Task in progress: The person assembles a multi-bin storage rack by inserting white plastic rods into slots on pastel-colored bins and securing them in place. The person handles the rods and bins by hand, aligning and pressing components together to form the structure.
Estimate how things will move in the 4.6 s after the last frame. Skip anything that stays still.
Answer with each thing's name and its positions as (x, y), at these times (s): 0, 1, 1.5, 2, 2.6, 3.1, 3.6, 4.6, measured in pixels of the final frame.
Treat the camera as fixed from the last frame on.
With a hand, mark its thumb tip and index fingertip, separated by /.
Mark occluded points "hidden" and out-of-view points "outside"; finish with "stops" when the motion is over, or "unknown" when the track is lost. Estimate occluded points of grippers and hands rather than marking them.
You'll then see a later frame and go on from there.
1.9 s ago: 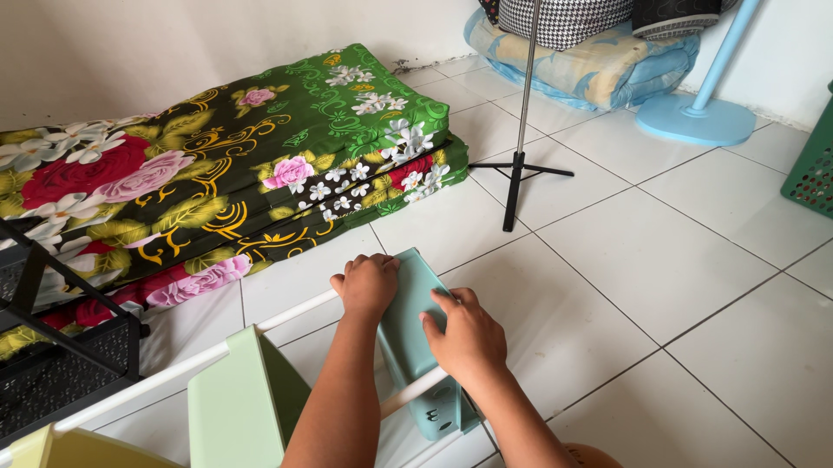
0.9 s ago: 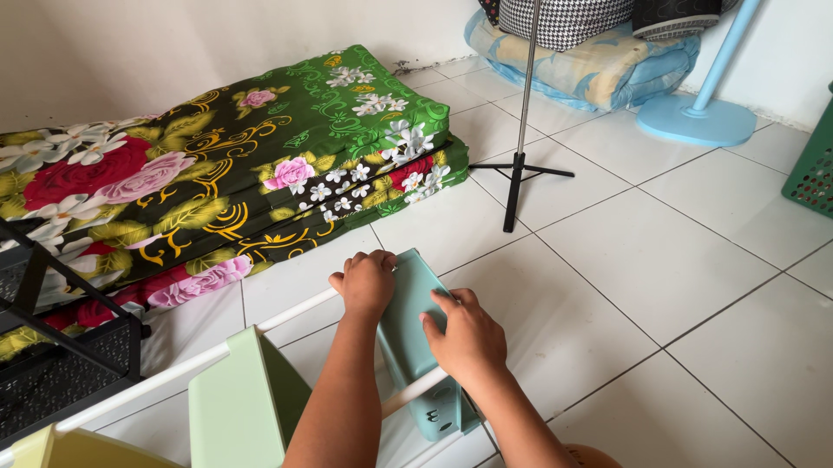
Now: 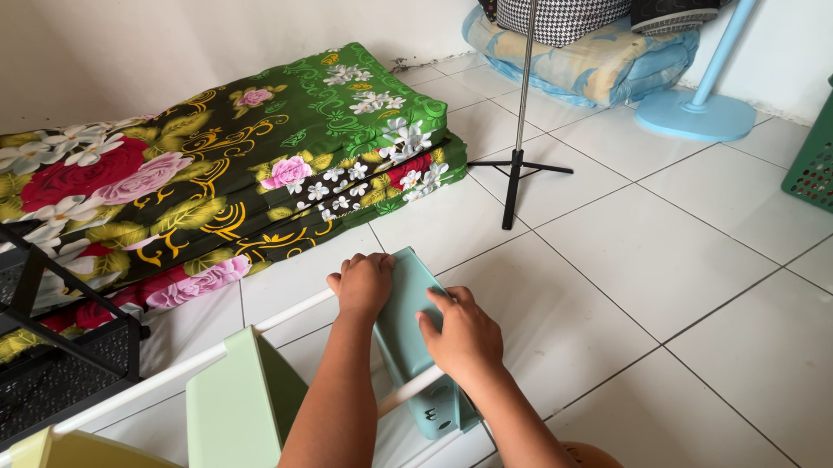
light blue plastic bin: (413, 335) (413, 336) (415, 337) (419, 346) (418, 352) (413, 349) (408, 317) (400, 338)
white plastic rod: (310, 302) (309, 303) (307, 305) (315, 309) (313, 310) (304, 312) (282, 351) (282, 351)
white plastic rod: (411, 387) (411, 387) (411, 387) (411, 387) (411, 387) (411, 387) (387, 408) outside
left hand: (387, 260)/(388, 264) (392, 260)/(384, 263) (394, 256)/(385, 265) (416, 250)/(379, 274) (405, 260)/(384, 272) (394, 263)/(372, 264) (393, 349)/(381, 345) (434, 413)/(439, 392)
right hand: (422, 316)/(434, 296) (423, 316)/(433, 294) (429, 311)/(443, 284) (429, 311)/(442, 296) (425, 315)/(437, 303) (428, 307)/(433, 294) (436, 286)/(439, 273) (432, 313)/(434, 303)

